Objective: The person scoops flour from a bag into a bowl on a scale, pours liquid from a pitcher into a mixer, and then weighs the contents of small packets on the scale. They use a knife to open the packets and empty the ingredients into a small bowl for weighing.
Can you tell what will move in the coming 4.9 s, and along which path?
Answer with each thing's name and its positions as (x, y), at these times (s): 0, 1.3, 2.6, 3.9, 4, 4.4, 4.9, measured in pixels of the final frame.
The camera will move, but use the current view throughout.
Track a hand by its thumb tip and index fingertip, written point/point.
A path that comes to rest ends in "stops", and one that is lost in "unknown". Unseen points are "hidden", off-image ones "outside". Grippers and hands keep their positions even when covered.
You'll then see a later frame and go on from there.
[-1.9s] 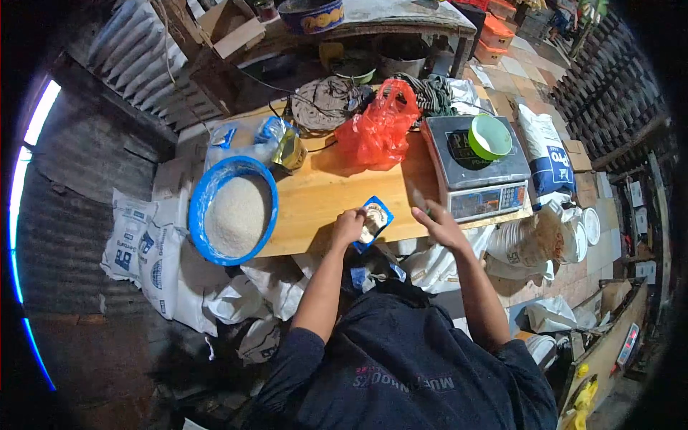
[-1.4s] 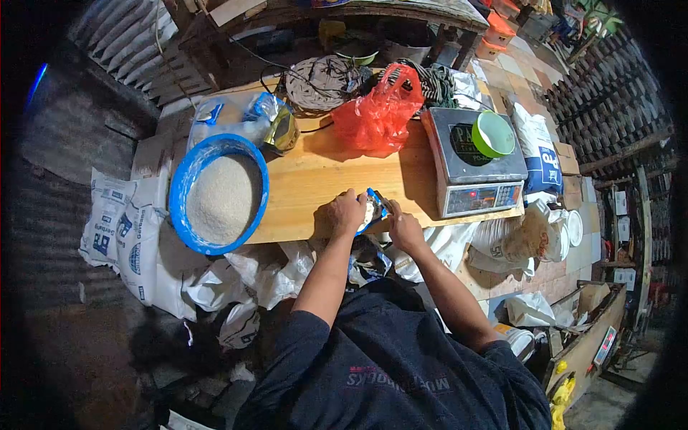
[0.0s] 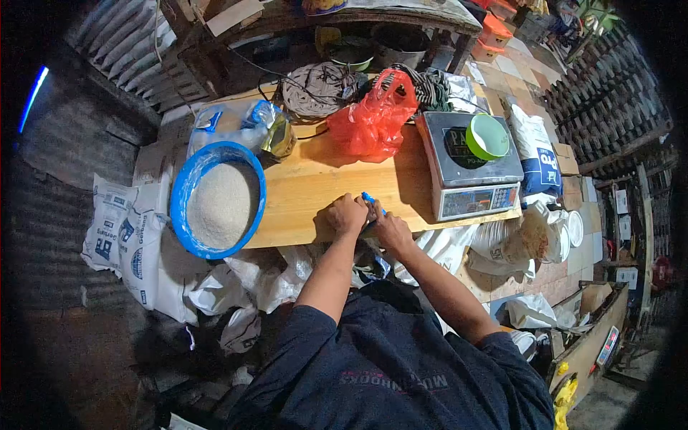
small blue-edged powder packet: (368, 207) (368, 212) (348, 198) (503, 238) (521, 236) (529, 184) (508, 134)
green-handled utility knife: (373, 220) (392, 222) (396, 188) stops
left hand: (360, 199)/(350, 201) (363, 195)/(351, 202) (347, 196)/(332, 187) (514, 233)/(521, 211) (525, 229)/(533, 211) (538, 180)/(544, 165) (474, 115)/(472, 104)
right hand: (382, 225)/(379, 200) (404, 240)/(402, 217) (356, 197)/(354, 194) (504, 226)/(471, 241) (523, 224)/(500, 225) (545, 186)/(531, 185) (530, 124)/(527, 124)

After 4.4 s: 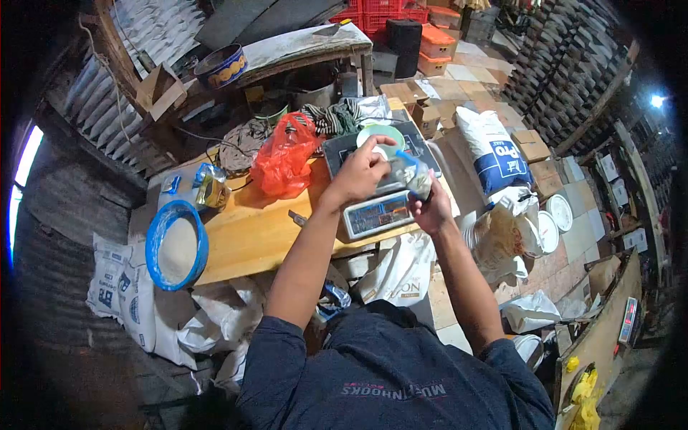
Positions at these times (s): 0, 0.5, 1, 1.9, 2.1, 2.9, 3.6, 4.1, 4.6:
small blue-edged powder packet: (410, 175) (406, 142) (398, 141) (403, 132) (401, 132) (410, 145) (407, 148) (405, 144) (313, 228)
left hand: (387, 165)/(394, 147) (334, 130)/(331, 120) (390, 141)/(372, 111) (395, 135)/(375, 118) (393, 136)/(373, 119) (372, 139)/(363, 141) (372, 134)/(368, 134) (336, 138)/(338, 136) (185, 177)/(184, 176)
right hand: (432, 170)/(414, 175) (411, 114)/(413, 116) (379, 113)/(378, 105) (398, 108)/(400, 108) (390, 112)/(393, 111) (400, 134)/(401, 132) (397, 142)/(399, 141) (398, 141)/(402, 132) (304, 213)/(289, 199)

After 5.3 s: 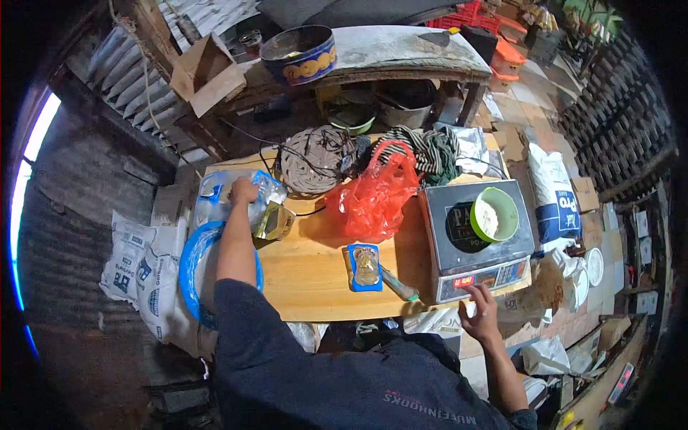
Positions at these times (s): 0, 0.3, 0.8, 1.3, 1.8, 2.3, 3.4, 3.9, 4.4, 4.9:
small blue-edged powder packet: (268, 188) (269, 176) (446, 249) (469, 248) (473, 249) (463, 246) (511, 206) (516, 194) (518, 198) (522, 196)
left hand: (258, 184)/(250, 182) (264, 173)/(260, 168) (428, 255)/(417, 249) (455, 258)/(443, 248) (463, 253)/(453, 243) (459, 250)/(458, 248) (510, 225)/(503, 190) (516, 208)/(501, 184) (514, 213)/(498, 184) (520, 213)/(502, 185)
right hand: (465, 304)/(468, 287) (469, 295)/(470, 286) (459, 269)/(447, 261) (497, 266)/(485, 251) (498, 268)/(486, 252) (496, 260)/(481, 249) (527, 202)/(531, 209) (533, 216)/(547, 192) (547, 204)/(545, 200) (550, 202)/(548, 195)

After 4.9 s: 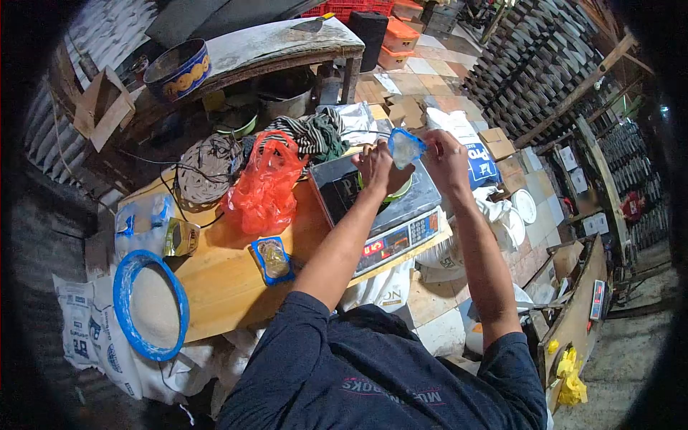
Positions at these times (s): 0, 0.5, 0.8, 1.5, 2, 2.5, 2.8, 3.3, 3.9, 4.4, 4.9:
small blue-edged powder packet: (405, 147) (397, 153) (400, 158) (401, 159) (405, 163) (405, 163) (275, 247) (232, 255) stops
small blue-edged powder packet: (161, 210) (161, 210) (161, 210) (161, 210) (161, 210) (161, 210) (161, 210) (161, 210) (161, 210) (161, 210) (149, 215)
left hand: (408, 165)/(382, 143) (396, 172)/(375, 149) (394, 174)/(381, 149) (373, 155)/(365, 161) (367, 164)/(366, 161) (203, 261)/(203, 258) (178, 311)/(177, 308) (137, 242)/(134, 236) (158, 215)/(149, 220) (158, 218)/(151, 220) (138, 216)/(140, 220)
right hand: (431, 142)/(427, 136) (421, 156)/(420, 146) (416, 168)/(415, 160) (420, 173)/(430, 181) (419, 171)/(420, 169) (411, 161)/(413, 159) (295, 256)/(283, 240) (262, 279)/(234, 255) (370, 269)/(367, 254) (386, 268)/(383, 256) (398, 272)/(395, 262)

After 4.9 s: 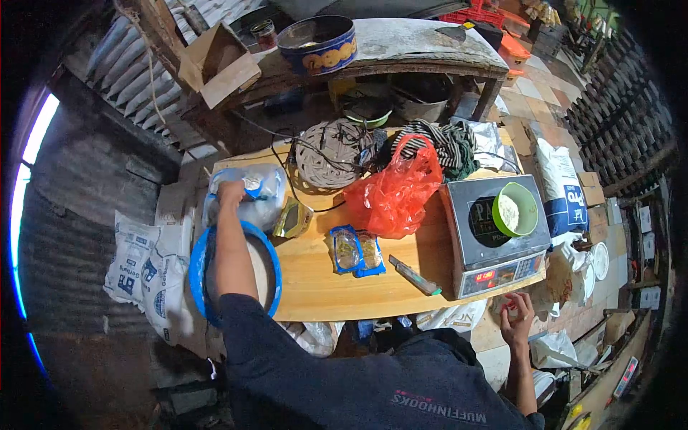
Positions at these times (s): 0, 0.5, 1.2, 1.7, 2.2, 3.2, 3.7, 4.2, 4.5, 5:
small blue-edged powder packet: (255, 185) (360, 270) (376, 316) (382, 341) (386, 319) (394, 293) stops
green-handled utility knife: (415, 276) (415, 276) (398, 268) (402, 268) (416, 264) (412, 285) (403, 284) (414, 288) (419, 292) (418, 261)
left hand: (242, 183)/(242, 188) (349, 287)/(345, 244) (373, 305)/(375, 299) (382, 330)/(375, 329) (384, 304)/(384, 303) (388, 279)/(377, 276) (386, 279)/(377, 279) (387, 277)/(380, 278) (387, 277)/(379, 278) (383, 273)/(380, 282)
right hand: (507, 307)/(508, 298) (410, 285)/(401, 269) (394, 300)/(396, 292) (410, 296)/(411, 295) (413, 291)/(417, 282) (417, 295)/(420, 290) (409, 296)/(412, 288) (420, 303)/(422, 296) (428, 308)/(429, 302) (427, 288)/(432, 272)

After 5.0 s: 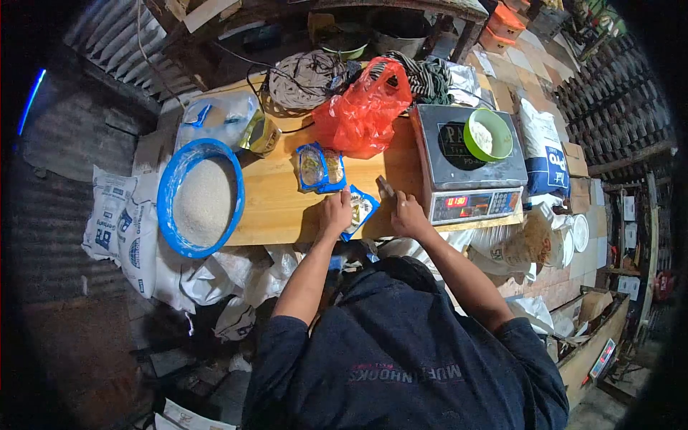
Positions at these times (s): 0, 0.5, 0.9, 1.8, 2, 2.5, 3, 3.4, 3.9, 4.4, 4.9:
small blue-edged powder packet: (359, 211) (355, 200) (354, 194) (363, 188) (383, 181) (460, 193) (549, 166) (526, 137) (517, 136) stops
green-handled utility knife: (388, 190) (375, 177) (374, 177) (373, 176) (376, 178) (383, 182) (390, 185) stops
left hand: (348, 188)/(346, 200) (340, 186)/(344, 195) (355, 194)/(348, 192) (355, 189)/(348, 198) (372, 177)/(366, 190) (453, 176)/(442, 173) (353, 218)/(345, 201) (348, 226)/(340, 196) (350, 226)/(345, 194) unknown
right hand: (395, 209)/(400, 193) (372, 200)/(370, 196) (364, 197)/(369, 198) (384, 180)/(386, 181) (425, 174)/(415, 178) (489, 197)/(456, 180) (550, 173)/(544, 161) (530, 143)/(527, 142) (519, 140)/(519, 142) stops

